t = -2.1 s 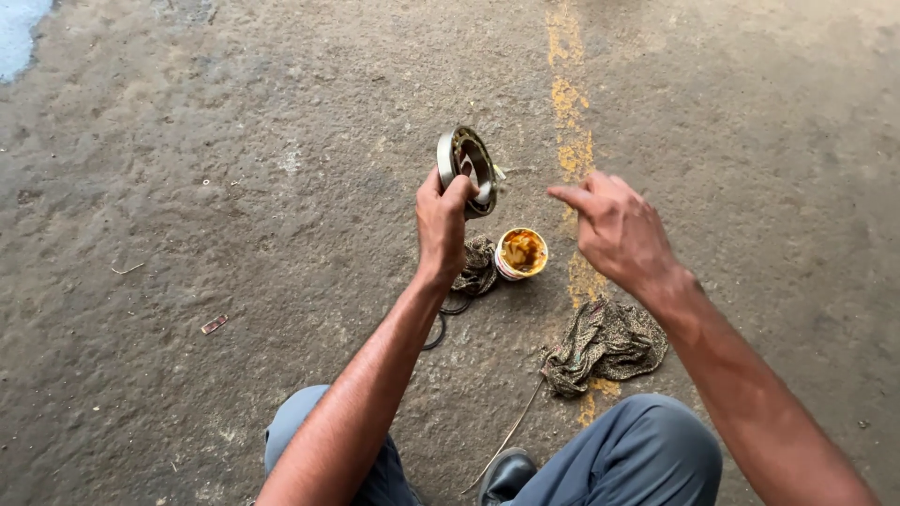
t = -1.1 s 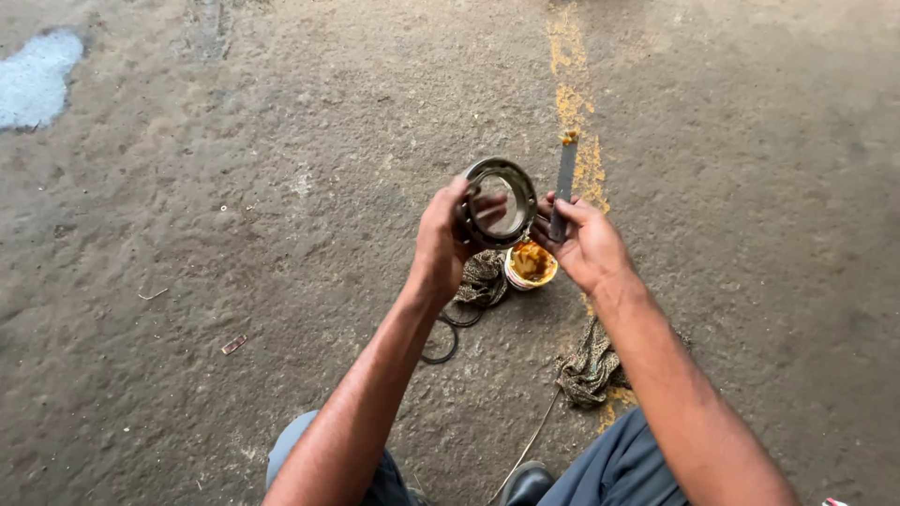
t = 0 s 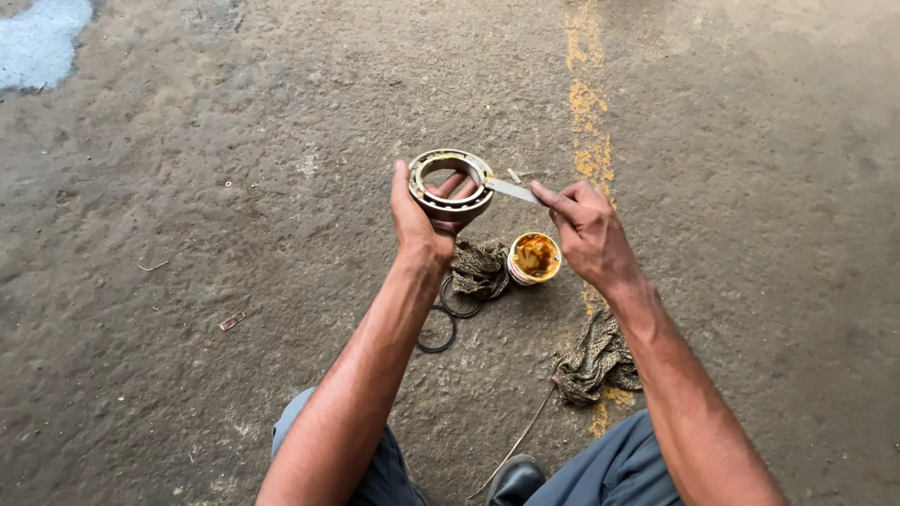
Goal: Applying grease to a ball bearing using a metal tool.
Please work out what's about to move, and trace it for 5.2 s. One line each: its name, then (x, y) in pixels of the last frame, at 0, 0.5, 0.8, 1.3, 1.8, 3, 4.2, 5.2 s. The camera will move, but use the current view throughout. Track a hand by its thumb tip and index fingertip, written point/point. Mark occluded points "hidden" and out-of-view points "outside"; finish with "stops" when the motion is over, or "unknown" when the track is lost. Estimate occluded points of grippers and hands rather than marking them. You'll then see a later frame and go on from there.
steel ball bearing: (451, 184) (467, 186) (463, 181) (464, 189) (464, 190) (477, 211) (488, 206) (471, 180)
flat metal blade tool: (520, 193) (544, 181) (514, 202) (538, 193) (556, 190) (553, 262) (555, 250) (583, 182)
left hand: (396, 166)/(432, 166) (424, 157)/(456, 172) (425, 156)/(448, 164) (410, 160)/(449, 181) (415, 157)/(444, 184) (486, 188)/(482, 210) (464, 172)/(484, 182) (428, 156)/(453, 150)
right hand: (551, 208)/(529, 187) (561, 202)/(545, 186) (557, 224)/(535, 208) (566, 219)/(552, 194) (590, 206)/(571, 193) (564, 261)/(563, 255) (578, 242)/(572, 244) (617, 210)/(612, 208)

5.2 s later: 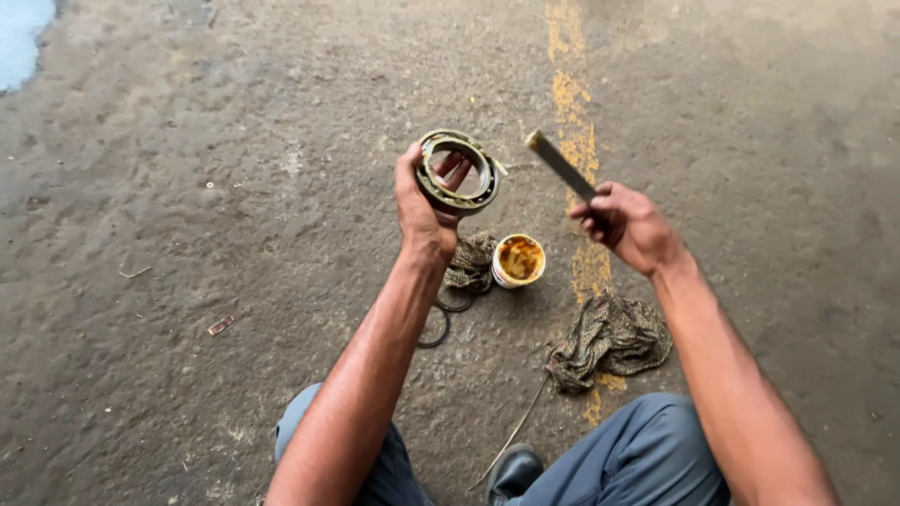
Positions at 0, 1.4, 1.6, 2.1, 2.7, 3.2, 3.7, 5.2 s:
steel ball bearing: (456, 171) (456, 184) (457, 186) (479, 200) (475, 202) (457, 189) (455, 181) (438, 169)
flat metal blade tool: (567, 171) (543, 194) (566, 205) (536, 252) (527, 270) (571, 165) (539, 172) (515, 191)
left hand: (412, 148)/(436, 142) (414, 151)/(434, 174) (413, 153)/(432, 173) (444, 161)/(461, 176) (439, 165)/(457, 183) (413, 157)/(428, 177) (412, 148)/(427, 162) (386, 146)/(416, 159)
right hand: (600, 198)/(596, 196) (595, 193)/(579, 193) (602, 210)/(591, 210) (541, 241)/(549, 255) (547, 255)/(544, 263) (607, 195)/(604, 187) (534, 199)/(524, 190) (540, 203)/(518, 194)

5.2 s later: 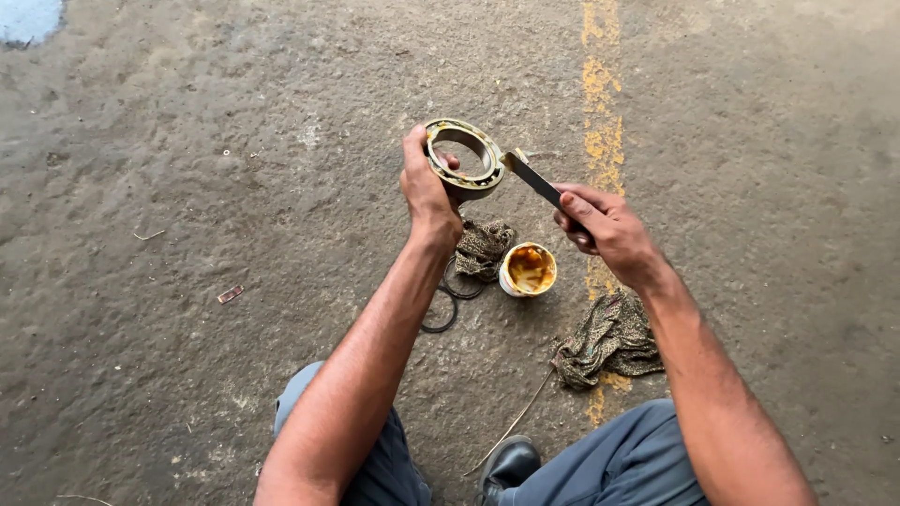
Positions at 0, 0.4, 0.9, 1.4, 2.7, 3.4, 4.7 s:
steel ball bearing: (463, 157) (462, 164) (470, 184) (480, 187) (468, 167) (456, 160) (518, 197)
flat metal blade tool: (541, 186) (525, 191) (539, 273) hidden (547, 195) (542, 217) (587, 158)
left hand: (412, 130)/(440, 146) (413, 138)/(443, 154) (425, 156)/(450, 176) (438, 156)/(461, 180) (430, 136)/(459, 173) (447, 143)/(458, 169) (478, 157)/(489, 175)
right hand: (566, 200)/(544, 188) (550, 217)/(534, 198) (560, 272)/(559, 272) (528, 295)/(524, 290) (591, 220)/(567, 197) (590, 246)/(566, 231) (579, 187)/(569, 180)

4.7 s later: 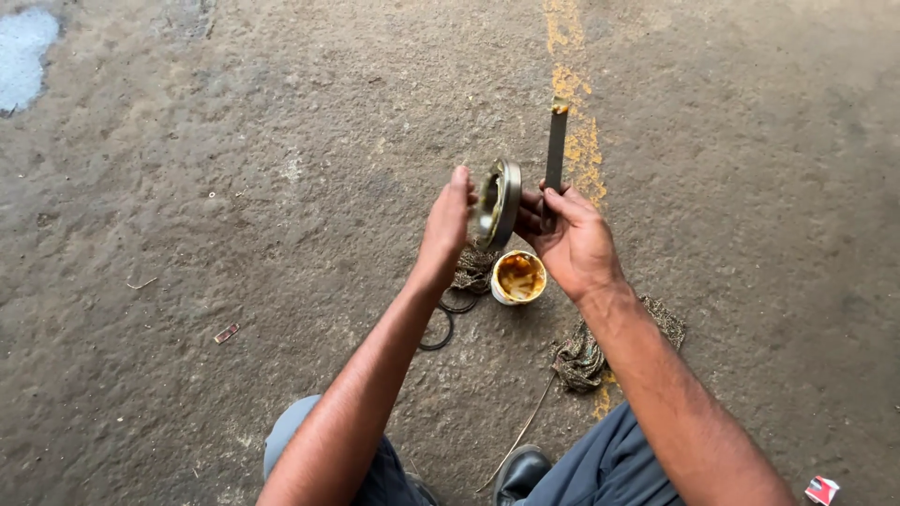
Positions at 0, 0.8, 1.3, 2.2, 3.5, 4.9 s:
steel ball bearing: (496, 205) (502, 210) (445, 173) (439, 170) (460, 190) (442, 173)
flat metal blade tool: (555, 162) (563, 158) (509, 197) (516, 183) (516, 269) (556, 167)
left hand: (454, 170)/(469, 186) (481, 197)/(483, 205) (411, 172)/(428, 177) (414, 169)/(426, 176) (436, 183)/(445, 187) (412, 172)/(427, 176)
right hand: (552, 190)/(542, 184) (558, 192)/(554, 181) (533, 215)/(516, 198) (548, 211)/(533, 198) (529, 285)/(521, 277) (578, 191)/(570, 177)

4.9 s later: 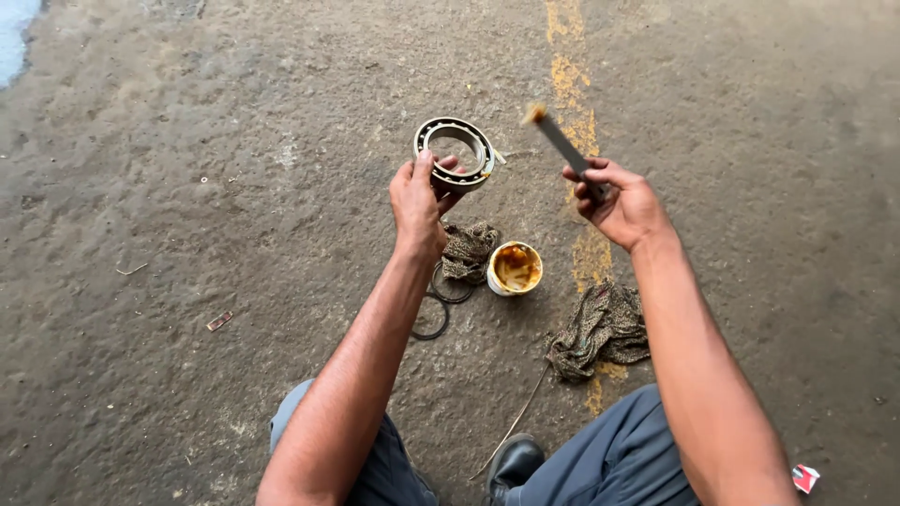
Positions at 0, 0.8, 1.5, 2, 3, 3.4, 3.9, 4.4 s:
steel ball bearing: (453, 155) (429, 144) (429, 155) (428, 164) stops
flat metal blade tool: (567, 150) (537, 162) (509, 167) (508, 174) (487, 181) (486, 184) (483, 191) (517, 181)
left hand: (422, 152)/(436, 157) (435, 160)/(422, 146) (437, 177)/(418, 153) (436, 185)/(413, 159) (435, 170)/(419, 162) (436, 172)/(420, 167) (435, 178)/(418, 166) (441, 184)/(428, 160)
right hand: (588, 175)/(581, 162) (543, 188)/(530, 174) (527, 184)/(514, 160) (522, 188)/(510, 170) (512, 199)/(498, 183) (512, 200)/(495, 184) (508, 207)/(492, 191) (539, 194)/(524, 180)

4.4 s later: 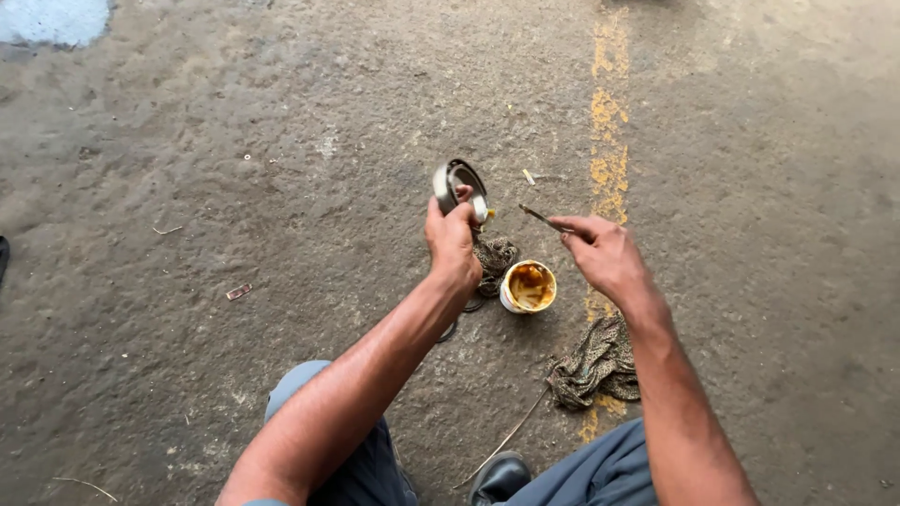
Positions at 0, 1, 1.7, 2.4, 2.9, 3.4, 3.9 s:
steel ball bearing: (461, 194) (480, 183) (527, 218) (530, 194) (472, 187) (478, 185) (486, 175)
flat metal blade tool: (547, 221) (591, 204) (590, 217) (581, 222) (541, 212) (522, 199) (548, 213)
left hand: (471, 211)/(461, 187) (485, 199)/(484, 177) (506, 180)/(524, 199) (516, 175)/(525, 184) (457, 169)/(469, 171) (459, 167)/(477, 170) (480, 164)/(483, 157)
right hand: (567, 237)/(554, 221) (585, 217)/(574, 215) (578, 213)/(570, 214) (573, 217)/(572, 211) (548, 224)/(537, 205) (535, 230)/(528, 194) (562, 234)/(548, 204)

